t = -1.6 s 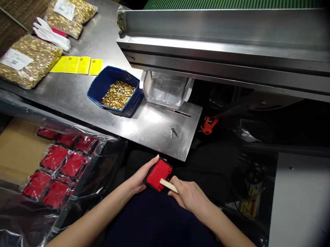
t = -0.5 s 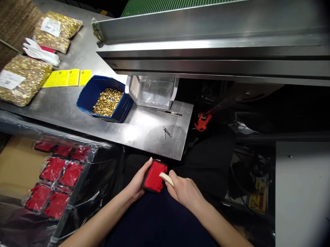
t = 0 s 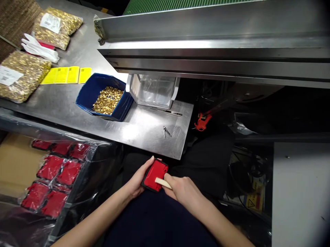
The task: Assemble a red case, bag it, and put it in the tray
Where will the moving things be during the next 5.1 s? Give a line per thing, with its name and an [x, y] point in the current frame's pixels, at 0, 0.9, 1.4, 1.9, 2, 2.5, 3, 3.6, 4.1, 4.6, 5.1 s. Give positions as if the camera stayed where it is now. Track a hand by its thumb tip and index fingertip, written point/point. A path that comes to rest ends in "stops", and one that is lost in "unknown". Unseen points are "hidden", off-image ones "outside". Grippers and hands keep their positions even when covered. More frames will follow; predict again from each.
red and black case: [155, 176] [152, 182] [149, 178] [145, 176] [143, 176] [140, 172] [148, 184] [151, 182] [133, 176] [146, 189] [139, 183]
beige half-disc tool: [163, 183] [169, 176] [144, 117] stops
orange air blow gun: [203, 122] [203, 122] [203, 122] [199, 125] [199, 126] [175, 191] [186, 184] [179, 196] [177, 201] [184, 185] [194, 161]
left hand: [155, 158]/[161, 162] [155, 160]/[163, 167] [143, 162]/[155, 161] [139, 162]/[149, 159] [137, 163]/[146, 158] [145, 173]/[148, 161] [151, 196]/[159, 169] [159, 185]/[159, 165] [130, 168]/[141, 168] [141, 207]/[158, 167] [139, 183]/[144, 160]
right hand: [164, 186]/[165, 184] [168, 176]/[172, 179] [171, 121]/[173, 115] [204, 123]/[198, 117] [205, 126]/[198, 120] [184, 192]/[184, 186] [195, 186]/[196, 187] [194, 195]/[195, 196] [195, 204]/[190, 201] [196, 186]/[195, 186] [202, 158]/[196, 154]

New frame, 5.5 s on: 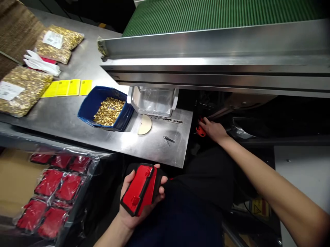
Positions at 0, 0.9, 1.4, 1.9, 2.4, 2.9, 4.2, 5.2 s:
red and black case: [141, 189] [138, 184] [134, 187] [133, 189] [143, 202] [150, 203] [147, 197] [156, 204]
left hand: [139, 172]/[157, 167] [136, 172]/[153, 169] [132, 174]/[148, 172] [130, 176]/[147, 174] [140, 180]/[160, 182] [147, 179]/[167, 184] [144, 176]/[163, 174] [146, 202]/[159, 169]
right hand: [206, 128]/[200, 124] [204, 129]/[198, 123] [206, 129]/[199, 122] [207, 130]/[200, 122] [161, 181]/[153, 166] [174, 165]/[157, 171] [171, 167]/[163, 164] [170, 186]/[165, 185]

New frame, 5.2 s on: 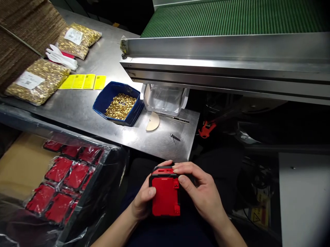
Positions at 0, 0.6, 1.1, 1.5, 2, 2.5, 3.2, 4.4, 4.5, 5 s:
red and black case: [166, 193] [177, 198] [179, 194] [177, 177] [179, 175] [180, 176] [181, 178] [178, 182] [180, 184] [176, 184]
left hand: [157, 190]/[168, 162] [180, 224]/[176, 171] [181, 221]/[176, 169] [186, 201]/[173, 158] [191, 198]/[177, 158] [193, 200]/[179, 162] [194, 196]/[179, 162] [170, 168]/[175, 162] [172, 168]/[177, 163] [165, 159]/[175, 165]
right hand: [179, 177]/[175, 176] [190, 197]/[191, 191] [191, 193]/[190, 186] [190, 201]/[183, 163] [189, 182]/[181, 161] [193, 167]/[181, 163] [187, 166]/[180, 168] [181, 198]/[180, 166] [183, 197]/[180, 167] [183, 186]/[174, 170]

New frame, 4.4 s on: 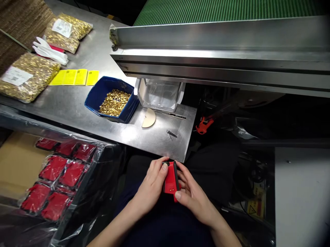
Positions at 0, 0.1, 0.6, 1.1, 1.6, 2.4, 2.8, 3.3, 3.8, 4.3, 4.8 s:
red and black case: [171, 179] [172, 181] [169, 181] [166, 179] [159, 157] [156, 127] stops
small clear plastic bag: hidden hidden hidden hidden hidden hidden [162, 98] [176, 110] [196, 142] [185, 143] [155, 168]
left hand: [166, 164]/[170, 159] [167, 165]/[172, 160] [160, 156]/[171, 161] [159, 158]/[166, 164] [145, 150]/[149, 144] [169, 91]/[166, 90] [165, 88]/[162, 89] [180, 92]/[176, 102] [188, 148]/[188, 148] [175, 136]/[176, 137] unknown
right hand: [175, 194]/[176, 163] [178, 193]/[176, 164] [178, 183]/[170, 167] [178, 173]/[168, 169] [161, 171]/[167, 147] [172, 164]/[167, 160] unknown

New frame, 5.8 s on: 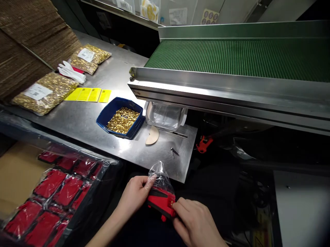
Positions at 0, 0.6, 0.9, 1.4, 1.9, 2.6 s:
red and black case: [162, 202] [179, 188] [185, 186] [173, 187] [182, 201] [169, 201]
small clear plastic bag: hidden [170, 169] [176, 172] [171, 183] [179, 198] [172, 196]
right hand: [178, 216]/[173, 215] [181, 203]/[180, 203] [185, 200]/[184, 201] [181, 202]/[177, 202] [180, 206]/[179, 211] [186, 193]/[184, 195]

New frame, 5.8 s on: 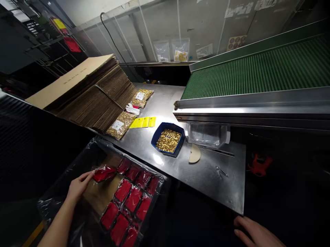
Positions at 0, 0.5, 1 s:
left hand: [95, 171]/[94, 172] [102, 180]/[97, 172] [97, 176]/[95, 177]

